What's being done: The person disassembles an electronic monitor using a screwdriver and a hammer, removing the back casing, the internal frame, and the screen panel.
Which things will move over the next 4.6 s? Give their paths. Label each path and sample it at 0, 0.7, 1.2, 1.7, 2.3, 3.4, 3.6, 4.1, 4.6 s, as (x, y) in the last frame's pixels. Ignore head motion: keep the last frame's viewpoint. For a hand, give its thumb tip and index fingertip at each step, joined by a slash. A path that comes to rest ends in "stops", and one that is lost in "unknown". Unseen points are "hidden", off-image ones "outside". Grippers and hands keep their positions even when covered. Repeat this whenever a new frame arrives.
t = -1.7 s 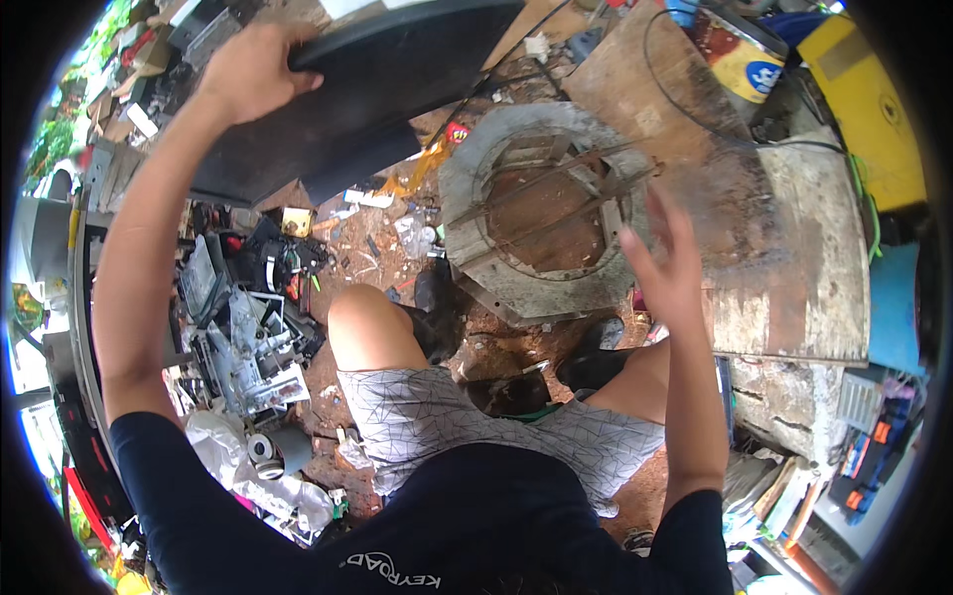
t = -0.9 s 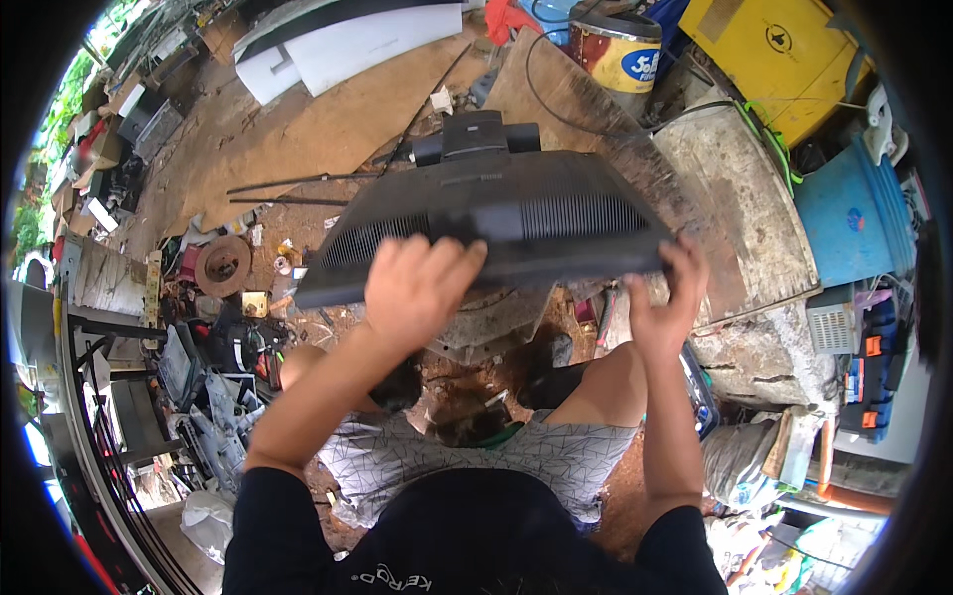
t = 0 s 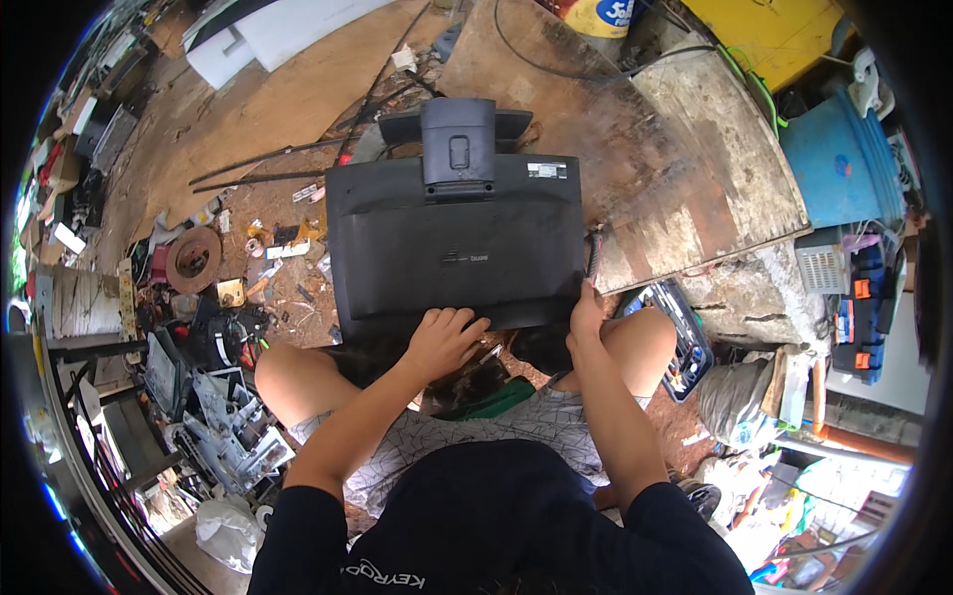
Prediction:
black computer monitor with stand: (456, 238) (458, 233) (481, 245) (469, 243) (451, 225) (434, 234) (436, 234) (438, 247) (438, 247)
orange-handled screwdriver: hidden hidden hidden hidden (638, 218) (443, 184) (446, 189) (449, 188) hidden
left hand: (473, 342)/(483, 321) (453, 274)/(436, 242) (444, 258)/(418, 219) (436, 265)/(412, 225) (421, 221)/(407, 193) (444, 221)/(429, 187) (448, 218)/(432, 188) (451, 222)/(435, 197) (448, 220)/(434, 199)
right hand: (585, 278)/(590, 280) (683, 331)/(676, 339) (636, 362)/(646, 363) (643, 354)/(647, 355) (669, 235)/(670, 223) (457, 185)/(465, 181) (454, 188)/(477, 188) (462, 195)/(472, 192) (449, 197)/(442, 190)

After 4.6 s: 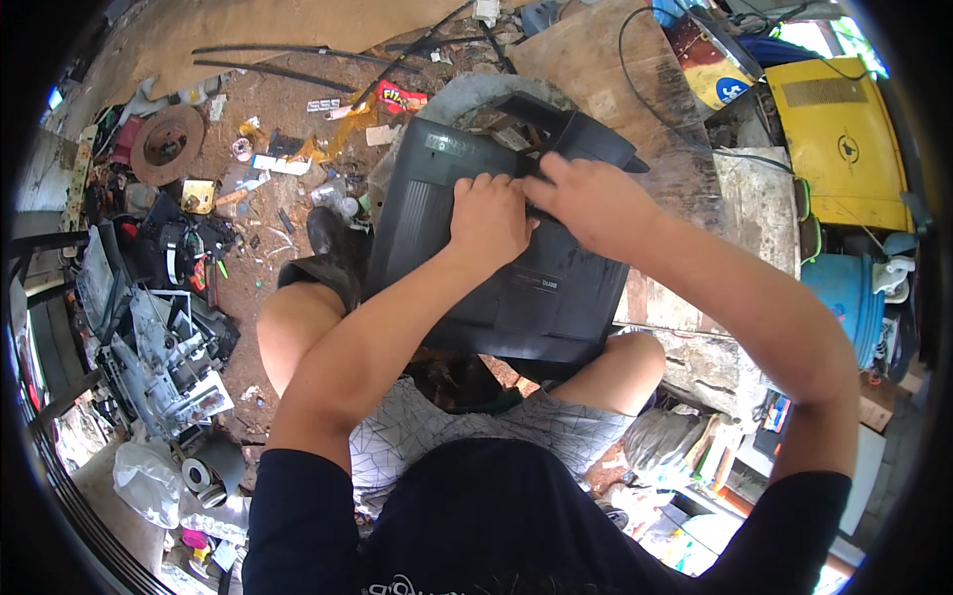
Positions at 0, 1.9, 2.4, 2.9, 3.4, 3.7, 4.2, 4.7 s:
left hand: (526, 221)/(519, 192) (539, 202)/(536, 196) (541, 196)/(536, 187) (541, 199)/(537, 192) (540, 202)/(534, 190) (538, 201)/(535, 190) (535, 210)/(534, 189) (526, 216)/(526, 188)
right hand: (563, 211)/(556, 199) (563, 207)/(571, 193) (560, 205)/(566, 185) (555, 200)/(560, 180) (560, 203)/(563, 175) (560, 207)/(557, 174) (567, 202)/(566, 181) (565, 207)/(569, 185)

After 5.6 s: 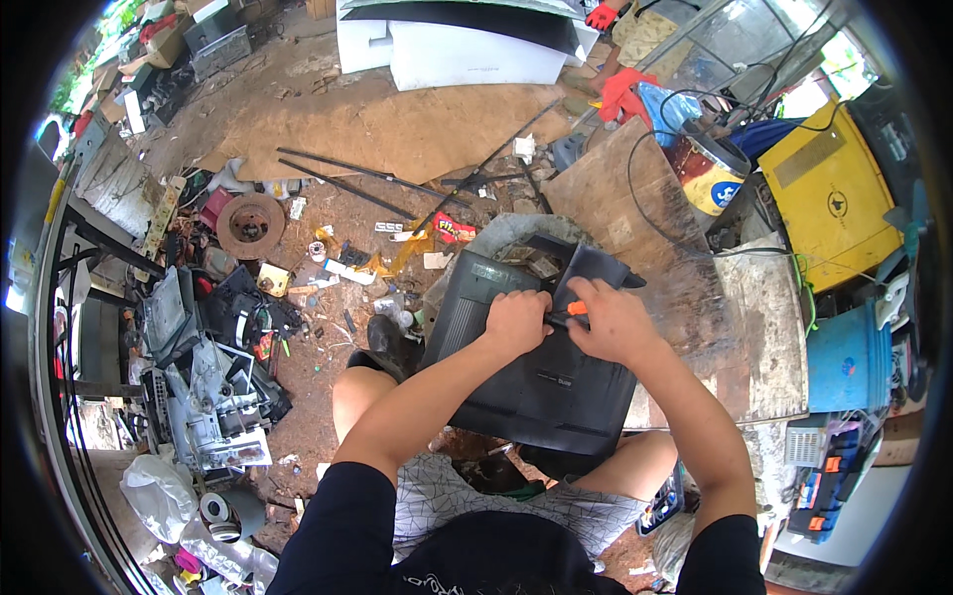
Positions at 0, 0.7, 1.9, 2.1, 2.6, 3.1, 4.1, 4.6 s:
orange-handled screwdriver: (572, 309) (580, 306) (611, 327) (606, 320) hidden hidden hidden hidden
right hand: (576, 317)/(577, 291) (598, 309)/(589, 301) (621, 330)/(621, 327) (614, 327)/(620, 330) (617, 331)/(619, 332) (618, 337)/(621, 337) (617, 332)/(628, 345) (624, 341)/(626, 340)

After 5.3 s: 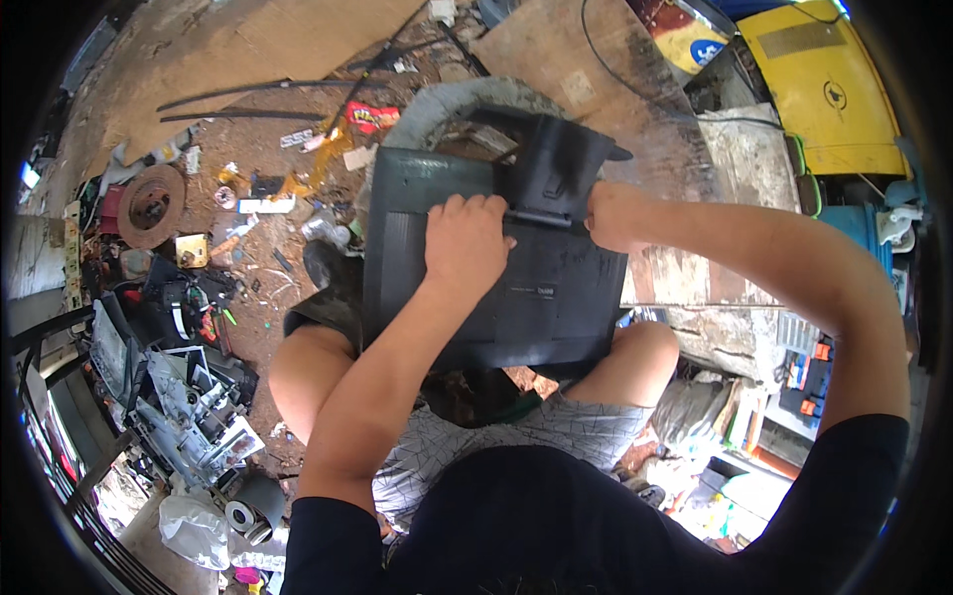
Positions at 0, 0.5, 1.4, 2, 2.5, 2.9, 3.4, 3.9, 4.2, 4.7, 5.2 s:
left hand: (505, 243)/(498, 212) (505, 243)/(499, 211) (545, 249)/(535, 210) (578, 221)/(581, 208) (576, 217)/(575, 213) (576, 215)/(570, 207) (579, 213)/(580, 204) (578, 212)/(577, 205) (584, 218)/(582, 207) (582, 221)/(581, 203) (570, 216)/(568, 199)
right hand: (600, 233)/(605, 234) (600, 226)/(610, 228) (611, 222)/(610, 206) (603, 228)/(595, 189) (606, 227)/(600, 206) (600, 221)/(603, 207) (597, 226)/(604, 206) (614, 221)/(612, 208) (609, 224)/(607, 208) (603, 229)/(608, 206) (602, 231)/(595, 209)

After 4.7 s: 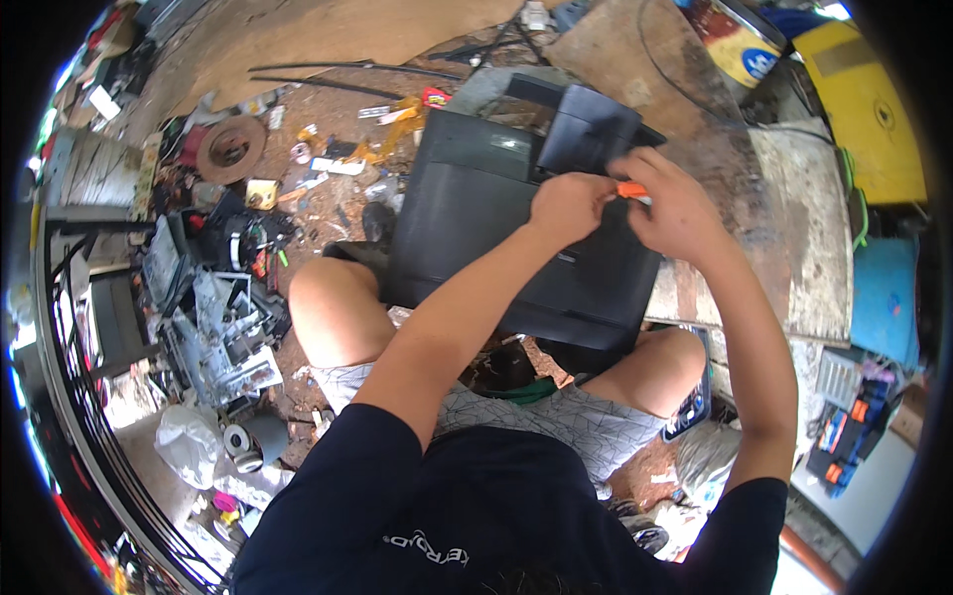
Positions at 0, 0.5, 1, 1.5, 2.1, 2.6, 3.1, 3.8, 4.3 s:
orange-handled screwdriver: (621, 190) (612, 189) (717, 182) (637, 222) (659, 211) (630, 192) (619, 181) (627, 184) (621, 176)
left hand: (615, 201)/(615, 184) (604, 197)/(604, 179) (604, 149)/(530, 78) (599, 146)/(526, 71) (546, 148)/(503, 95) (540, 190)/(530, 135) (550, 186)/(538, 143) (552, 194)/(545, 173) (553, 195)/(543, 168)
right hand: (622, 194)/(629, 174) (624, 200)/(618, 178) (718, 211)/(718, 206) (621, 240)/(647, 221) (662, 227)/(665, 219) (640, 200)/(639, 192) (633, 189)/(634, 185) (637, 189)/(640, 168) (627, 175)/(628, 141)

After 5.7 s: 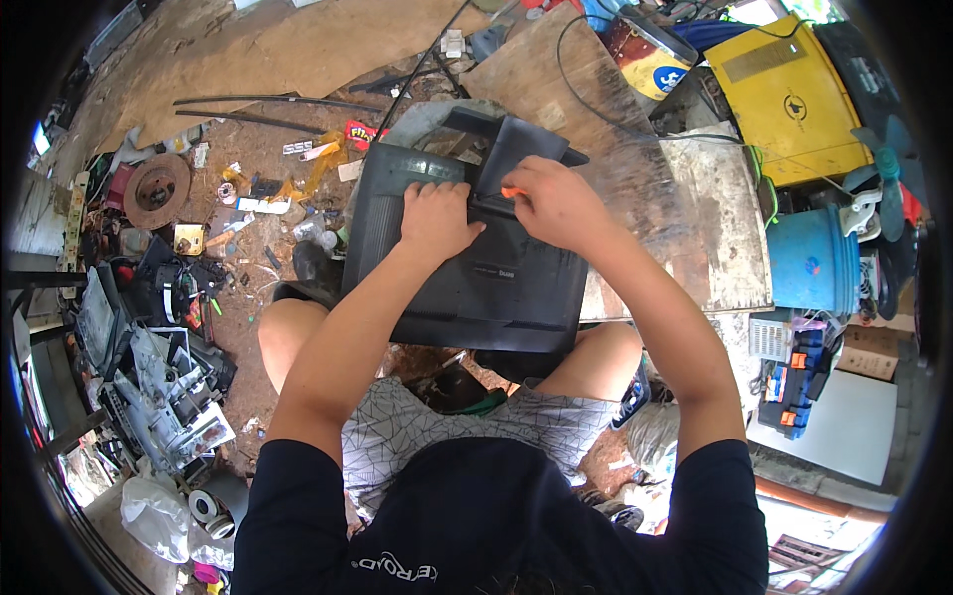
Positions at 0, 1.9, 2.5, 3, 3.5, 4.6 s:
orange-handled screwdriver: (506, 192) (495, 190) (495, 190) (493, 184) (593, 98) (531, 160)
left hand: (477, 226)/(463, 189) (496, 203)/(484, 195) (493, 205)/(484, 187) (498, 202)/(479, 169) (487, 229)/(456, 181) (488, 229)/(457, 188)
right hand: (520, 193)/(513, 183) (498, 193)/(486, 169) (506, 197)/(502, 174) (498, 186)/(488, 168) (585, 124)/(590, 102) (524, 170)/(532, 123)

